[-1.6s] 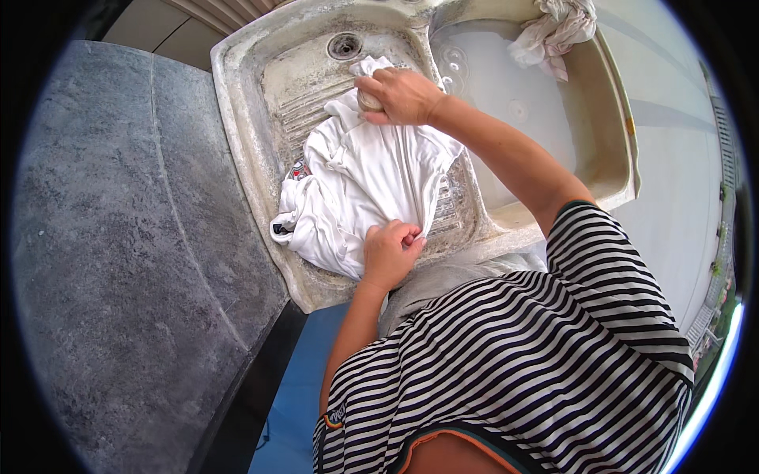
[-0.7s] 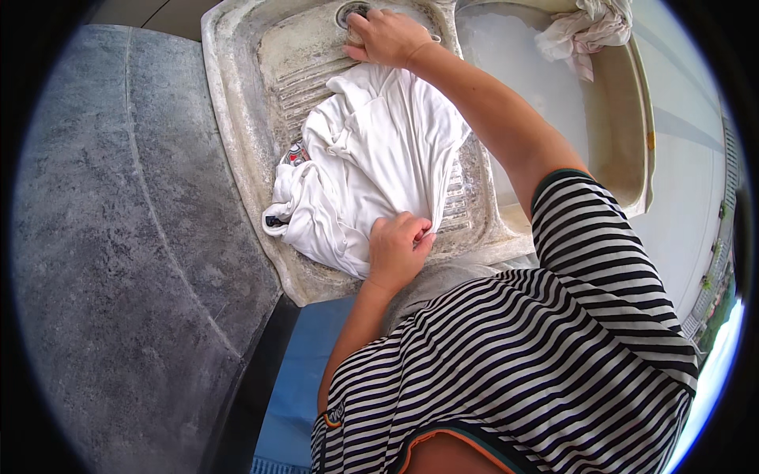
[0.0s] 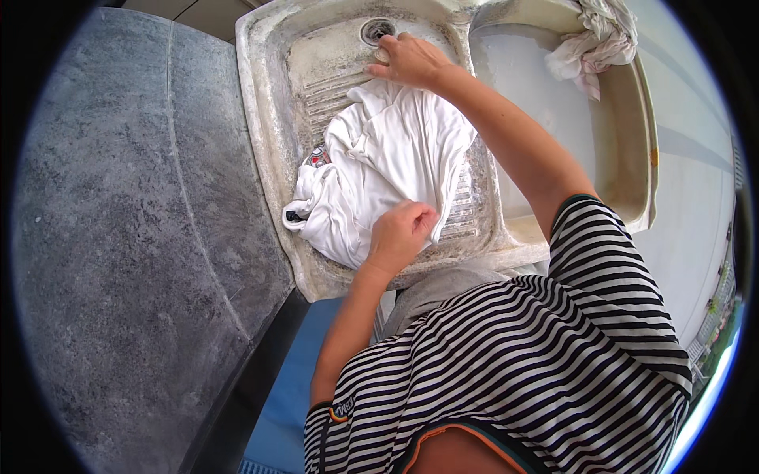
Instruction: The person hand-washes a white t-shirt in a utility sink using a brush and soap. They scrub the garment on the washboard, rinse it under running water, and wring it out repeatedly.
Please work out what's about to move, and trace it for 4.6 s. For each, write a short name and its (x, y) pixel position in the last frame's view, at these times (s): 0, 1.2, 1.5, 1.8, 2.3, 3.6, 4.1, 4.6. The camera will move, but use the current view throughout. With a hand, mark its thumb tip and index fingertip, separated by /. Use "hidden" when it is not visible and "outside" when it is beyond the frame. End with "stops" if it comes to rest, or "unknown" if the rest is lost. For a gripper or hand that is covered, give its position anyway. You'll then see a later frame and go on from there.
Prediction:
white t-shirt: (379, 164) (401, 181) (393, 176) (394, 167) (402, 175) (407, 193) (404, 200) (414, 142)
beige scrub brush: (384, 55) (392, 94) (384, 74) (389, 47) (404, 82) (399, 126) (399, 172) (402, 200)
left hand: (428, 214)/(425, 207) (435, 228)/(438, 218) (433, 233)/(424, 211) (425, 226)/(411, 200) (430, 233)/(425, 230) (448, 237)/(442, 228) (451, 231)/(444, 227) (448, 229)/(441, 228)
right hand: (371, 73)/(388, 52) (381, 105)/(387, 73) (371, 96)/(382, 62) (378, 64)/(391, 38) (395, 98)/(401, 67) (389, 130)/(391, 98) (385, 158)/(384, 126) (400, 197)/(393, 168)

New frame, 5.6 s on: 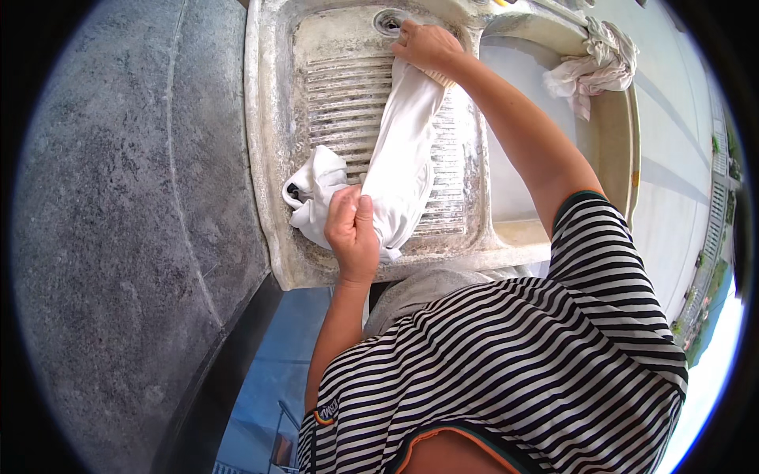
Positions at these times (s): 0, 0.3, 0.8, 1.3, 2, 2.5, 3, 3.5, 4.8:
white t-shirt: (389, 166) (387, 163) (399, 167) (395, 169) (376, 160) (350, 142) (345, 153) (345, 149) (335, 129)
beige scrub brush: (432, 69) (452, 31) (404, 51) (381, 83) (377, 26) stops
left hand: (370, 197)/(369, 191) (407, 211)/(403, 204) (437, 239)/(438, 232) (441, 231)/(442, 224) (354, 116)/(337, 83) (398, 74)/(392, 77) (397, 74)/(389, 82) (399, 83)/(389, 94) (398, 82)/(388, 75)
right hand: (393, 40)/(405, 26) outside (385, 60)/(387, 37) (368, 93)/(365, 71) (420, 116)/(431, 118) (403, 65)/(412, 72) (401, 68)/(409, 76) (397, 81)/(406, 87) (406, 82)/(408, 74)

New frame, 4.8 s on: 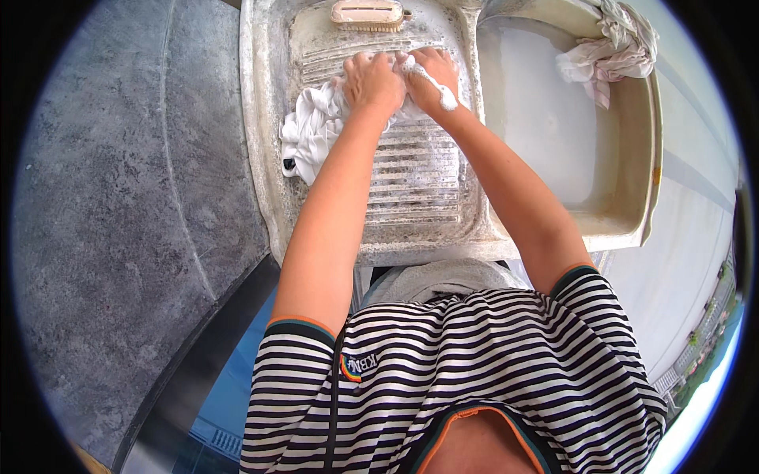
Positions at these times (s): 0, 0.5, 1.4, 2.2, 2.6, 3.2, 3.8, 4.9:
white t-shirt: (332, 118) (336, 94) (341, 139) (333, 101) (381, 65) (360, 120) (351, 101) (353, 88)
left hand: (394, 70)/(385, 62) (392, 53)/(389, 49) (404, 127)/(396, 118) (380, 41)/(380, 50) (294, 1)/(309, 17) (390, 138)/(379, 139) (380, 118)/(373, 120) (356, 43)/(338, 36)
right hand: (400, 69)/(403, 61) (411, 53)/(413, 48) (399, 119)/(408, 119) (402, 39)/(405, 53) (468, 26)/(429, 20) (393, 134)/(408, 125) (386, 122)/(399, 117) (368, 57)/(383, 57)

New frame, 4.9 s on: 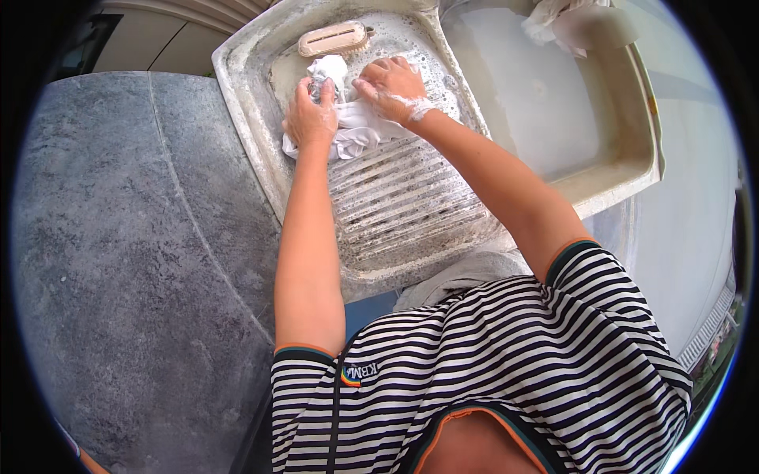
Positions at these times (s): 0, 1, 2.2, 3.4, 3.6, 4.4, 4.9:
white t-shirt: (350, 121) (382, 135) (384, 132) (427, 97) (403, 105) (372, 119) (382, 120)
left hand: (338, 77)/(319, 76) (358, 91)/(351, 100) (356, 104)/(360, 114) (397, 105)/(378, 98) (401, 94)/(381, 85) (379, 76)/(359, 84) (386, 75)/(364, 74)
right hand: (354, 87)/(367, 83) (366, 84)/(374, 85) (374, 116)/(380, 99) (556, 104)/(561, 93) (493, 73)/(485, 77) (462, 56)/(442, 68) (537, 72)/(524, 70)

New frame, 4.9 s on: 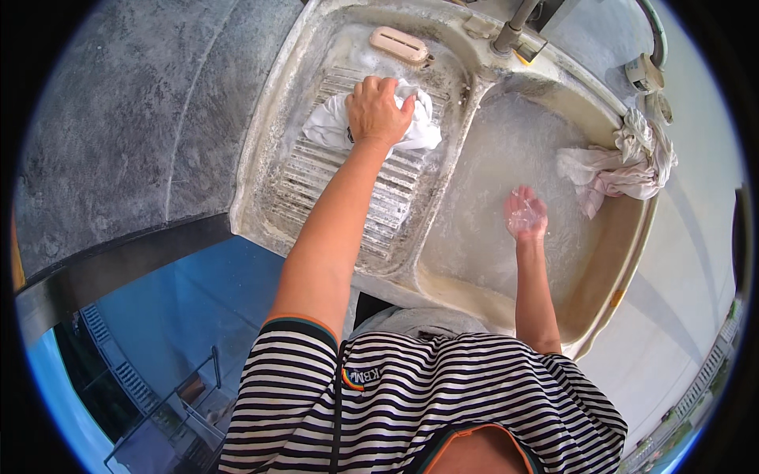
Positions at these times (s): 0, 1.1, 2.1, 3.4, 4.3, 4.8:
white t-shirt: (374, 121) (373, 120) (373, 120) (358, 145) (369, 142) (352, 189)
left hand: (414, 98)/(400, 84) (389, 177)/(387, 133) (393, 189)/(391, 152) (376, 149)/(374, 140) (386, 104)/(385, 98) (373, 166)/(372, 159)
right hand: (543, 198)/(534, 188) (499, 182)/(492, 169) (551, 227)/(544, 218) (373, 147)/(387, 144) (391, 108)/(400, 105) (374, 161)/(382, 160)

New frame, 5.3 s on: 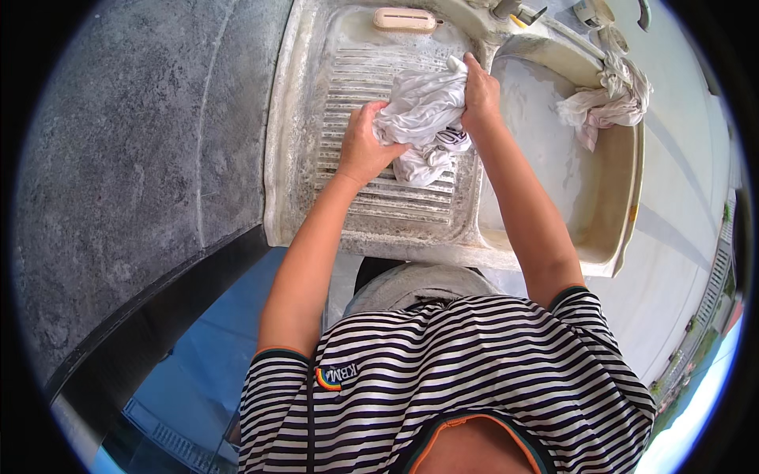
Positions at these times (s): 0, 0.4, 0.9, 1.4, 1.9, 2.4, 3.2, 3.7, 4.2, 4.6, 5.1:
white t-shirt: (425, 118) (396, 124) (382, 128) (374, 137) (380, 142) (375, 157) (390, 153) (419, 106) (413, 110) (425, 119) (424, 119)
left hand: (408, 138)/(389, 105) (325, 205)/(334, 200) (385, 178)/(384, 162) (308, 192)/(303, 161) (399, 198)/(402, 188) (406, 170)/(389, 129) (425, 158)/(390, 106) (368, 116)/(360, 122) (367, 123)/(361, 122) (353, 151)/(349, 137) (366, 158)/(355, 139)
right hand: (468, 51)/(451, 62) (527, 13)/(507, 19) (417, 99)/(424, 72) (422, 73)/(439, 52) (429, 58)/(450, 37) (404, 150)/(411, 142) (398, 80)/(403, 77) (443, 8)/(461, 4) (432, 143)/(433, 134) (521, 50)/(520, 47) (516, 21)/(521, 19)

